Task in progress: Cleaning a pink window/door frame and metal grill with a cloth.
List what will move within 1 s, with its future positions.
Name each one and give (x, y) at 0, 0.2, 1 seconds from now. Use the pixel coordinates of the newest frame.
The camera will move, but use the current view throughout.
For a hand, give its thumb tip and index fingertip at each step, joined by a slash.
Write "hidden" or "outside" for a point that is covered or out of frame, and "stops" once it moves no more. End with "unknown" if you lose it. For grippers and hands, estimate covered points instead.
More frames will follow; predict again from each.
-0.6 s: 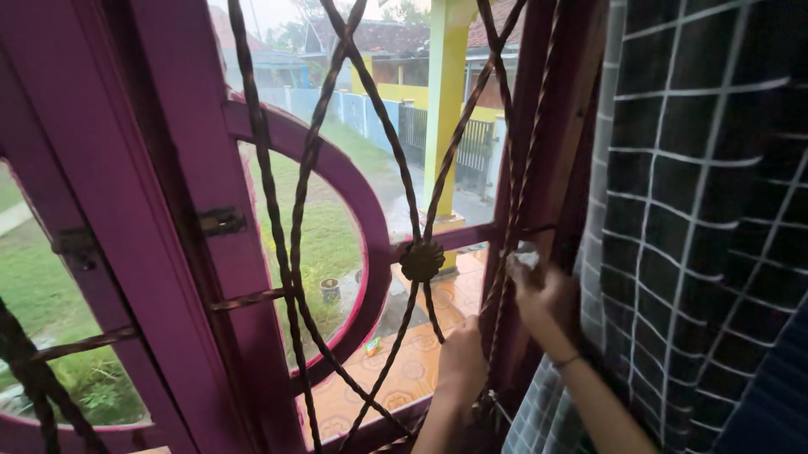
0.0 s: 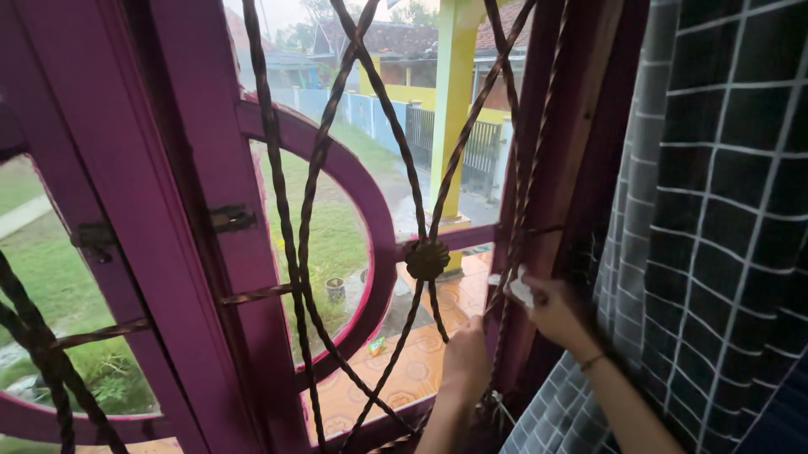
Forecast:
small white cloth: (520, 289) (529, 301) (502, 269)
left hand: (484, 347)/(480, 332) (491, 342)/(485, 333) (495, 286)/(497, 279)
right hand: (526, 301)/(522, 280) (529, 311)/(531, 295) (536, 313)/(527, 305)

